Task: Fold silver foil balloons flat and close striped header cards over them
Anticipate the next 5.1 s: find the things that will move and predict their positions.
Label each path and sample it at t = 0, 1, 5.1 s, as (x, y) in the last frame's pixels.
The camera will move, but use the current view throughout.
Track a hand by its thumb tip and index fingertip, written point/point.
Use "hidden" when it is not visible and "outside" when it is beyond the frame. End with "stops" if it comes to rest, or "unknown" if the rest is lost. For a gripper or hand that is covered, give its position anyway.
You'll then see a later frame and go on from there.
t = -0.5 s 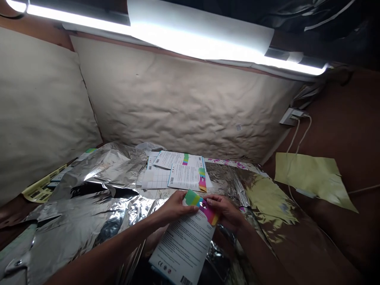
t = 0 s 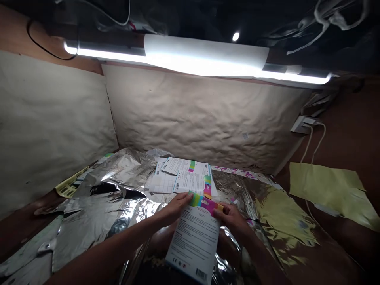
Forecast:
balloon packet with striped header card: (195, 237) (204, 220) (104, 163)
balloon packet with striped header card: (192, 183) (181, 182) hidden
silver foil balloon: (140, 222) (140, 222) (180, 219)
left hand: (194, 194)/(199, 201) (173, 181)/(170, 179) unknown
right hand: (216, 208)/(211, 209) (221, 203)/(219, 202) (234, 180)/(236, 183)

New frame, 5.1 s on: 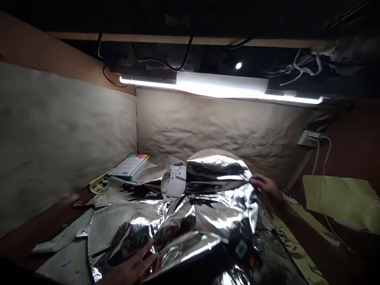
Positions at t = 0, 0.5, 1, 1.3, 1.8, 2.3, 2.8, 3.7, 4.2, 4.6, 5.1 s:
silver foil balloon: (199, 218) (207, 226) (213, 232) (208, 239) (200, 253) (197, 247) (190, 249) (229, 233) (245, 241) (256, 239) (217, 234)
white backing paper sheet: (176, 187) (199, 192) (193, 174) (188, 175) stops

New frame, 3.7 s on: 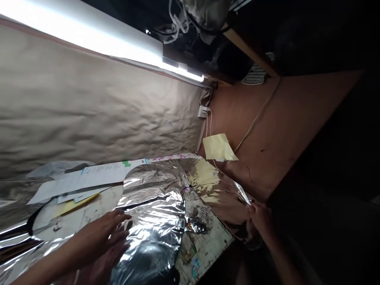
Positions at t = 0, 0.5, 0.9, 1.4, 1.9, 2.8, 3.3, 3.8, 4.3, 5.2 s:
silver foil balloon: (157, 214) (169, 213) (168, 214) (141, 228) (119, 266) (132, 247) (147, 238) (159, 231) (169, 225) (174, 207)
left hand: (126, 233)/(131, 219) (196, 178)/(195, 188) unknown
right hand: (249, 204)/(248, 206) (218, 190)/(216, 191) (186, 231)/(182, 208) (167, 232)/(162, 209) (152, 269)/(144, 242) outside/(110, 251) unknown

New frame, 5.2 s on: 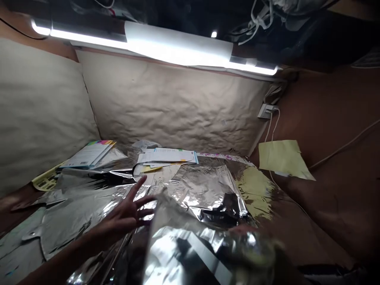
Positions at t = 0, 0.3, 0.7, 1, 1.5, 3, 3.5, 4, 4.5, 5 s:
silver foil balloon: (217, 197) (218, 194) (214, 199) (214, 201) (208, 187) (189, 213) (190, 224) (188, 218) (193, 215) (197, 216)
left hand: (143, 214)/(147, 179) (195, 209)/(195, 187) (198, 220)/(197, 196) (200, 220)/(198, 196) (188, 194)/(181, 167) (162, 233)/(174, 210) (157, 265)/(173, 246) unknown

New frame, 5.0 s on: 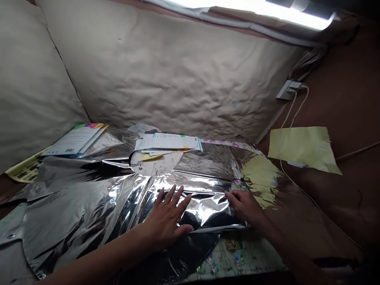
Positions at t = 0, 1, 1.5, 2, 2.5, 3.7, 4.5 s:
silver foil balloon: (203, 211) (201, 215) (189, 235) (186, 235) (185, 223) (193, 231) (188, 215)
right hand: (224, 193)/(228, 205) (214, 237)/(216, 205) (215, 268)/(197, 253) (210, 267)/(196, 250) (197, 221)/(203, 230) (212, 231)/(206, 223) (200, 222)/(207, 196)

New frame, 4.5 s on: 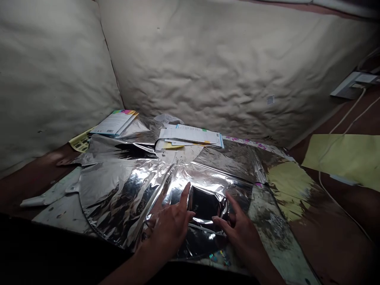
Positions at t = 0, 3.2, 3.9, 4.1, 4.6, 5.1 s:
silver foil balloon: (205, 206) (259, 172) (251, 171) (251, 170) (240, 182) (239, 182)
flat sleeve with striped header card: hidden (215, 162) (222, 187) (222, 186) (204, 180) (198, 170)
left hand: (189, 212)/(188, 186) (203, 170)/(208, 168) (208, 204)/(213, 170) (206, 203)/(216, 167) (210, 207)/(221, 168) (207, 184)/(219, 158)
right hand: (217, 215)/(226, 193) (261, 167)/(264, 169) (256, 171)/(252, 172) (254, 171)/(252, 171) (248, 184)/(238, 186) (247, 180)/(238, 175)

